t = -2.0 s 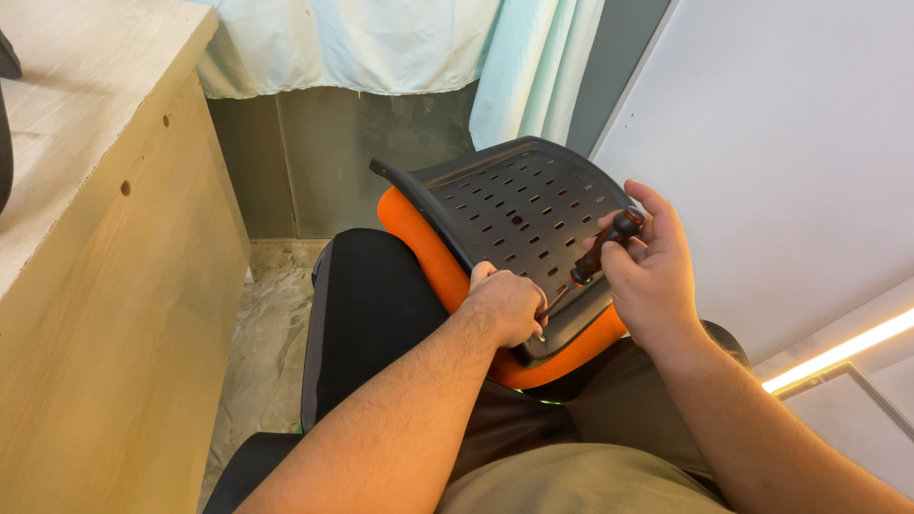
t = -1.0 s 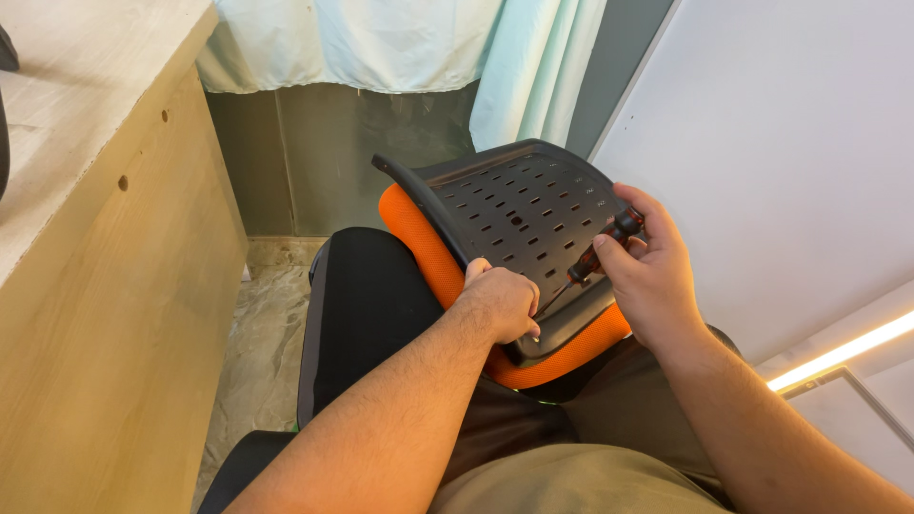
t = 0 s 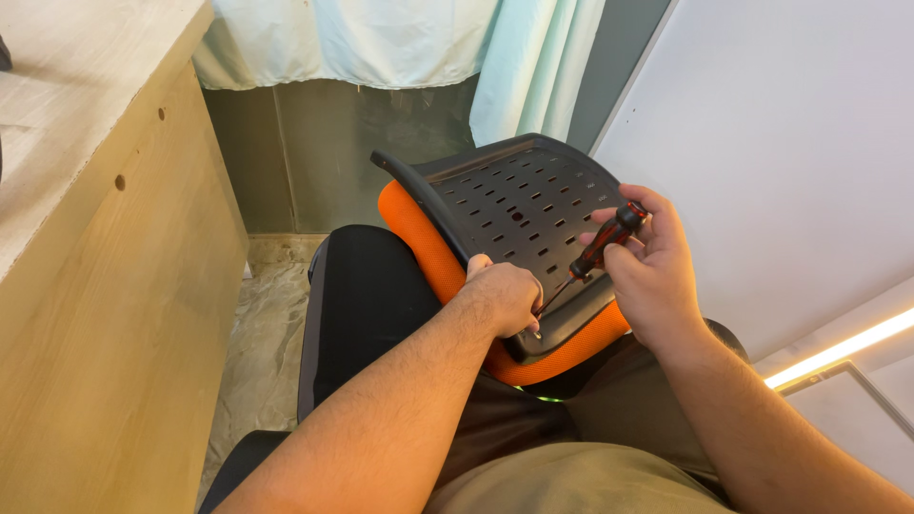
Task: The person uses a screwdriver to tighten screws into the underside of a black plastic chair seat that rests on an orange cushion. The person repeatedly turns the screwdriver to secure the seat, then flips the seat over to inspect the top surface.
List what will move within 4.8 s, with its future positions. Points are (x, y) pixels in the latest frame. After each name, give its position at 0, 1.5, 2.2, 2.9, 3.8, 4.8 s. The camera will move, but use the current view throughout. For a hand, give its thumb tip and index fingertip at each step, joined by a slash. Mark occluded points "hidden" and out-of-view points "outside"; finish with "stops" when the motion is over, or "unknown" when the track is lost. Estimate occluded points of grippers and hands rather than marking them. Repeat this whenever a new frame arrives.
left hand: (535, 329)/(531, 325) (539, 323)/(531, 318) (548, 325)/(537, 323) (553, 331)/(536, 324) stops
right hand: (613, 248)/(621, 190) (601, 222)/(606, 183) (621, 211)/(613, 178) (612, 222)/(618, 187) (605, 224)/(617, 182) (601, 229)/(618, 176)

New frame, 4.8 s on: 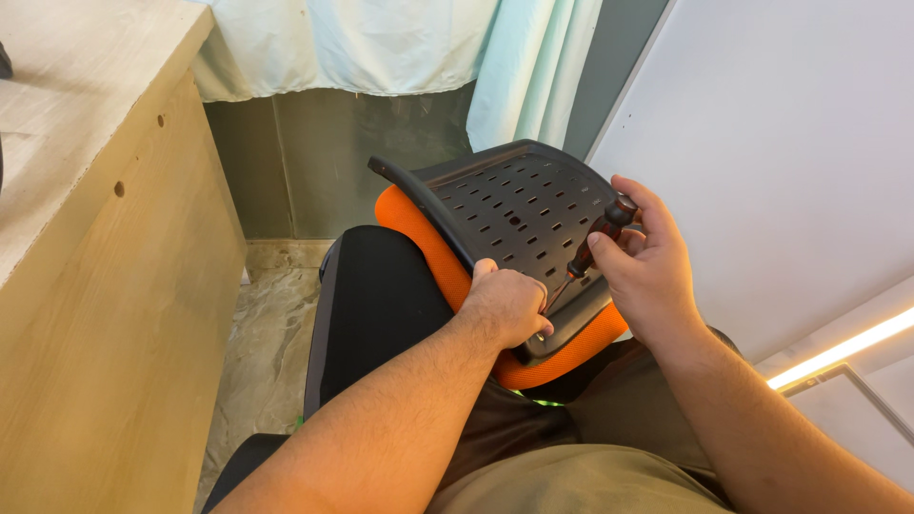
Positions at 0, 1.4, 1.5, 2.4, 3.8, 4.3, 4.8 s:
red and black screwdriver: (587, 253) (618, 244) (607, 245) (562, 263) (558, 242) (566, 249) (572, 248)
black perforated chair seat with orange cushion: (513, 230) (512, 233) (510, 231) (495, 224) (478, 224) (472, 228) (478, 231)
left hand: (554, 335)/(531, 325) (529, 264)/(514, 267) (532, 265)/(515, 269) (518, 256)/(499, 259) (450, 231)/(436, 251) (507, 270)/(489, 276) (515, 290)/(503, 286)
right hand: (596, 235)/(613, 183) (630, 234)/(666, 191) (615, 239)/(635, 198) (555, 281)/(563, 253) (561, 285)/(561, 242) (561, 281)/(564, 238) (553, 276)/(571, 236)

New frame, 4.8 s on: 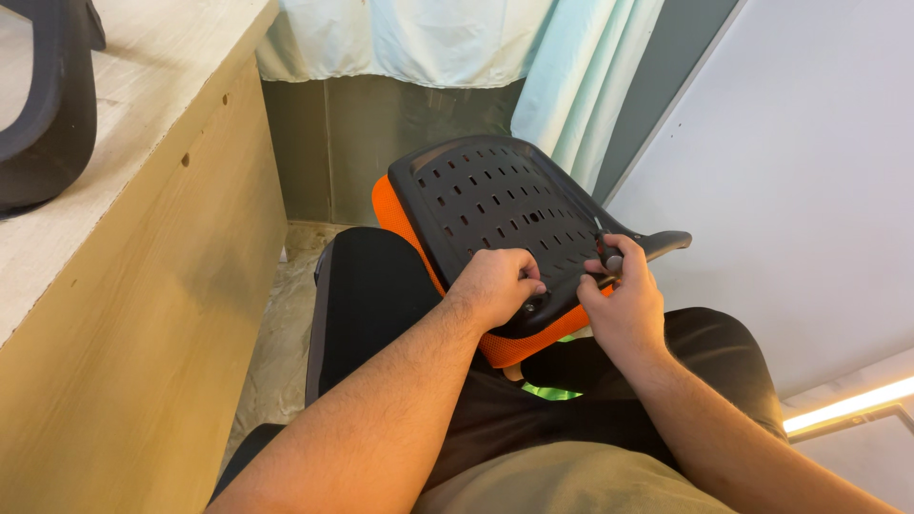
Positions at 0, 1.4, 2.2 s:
left hand: (546, 290)/(533, 284) (529, 282)/(519, 284) (497, 311)/(522, 292)

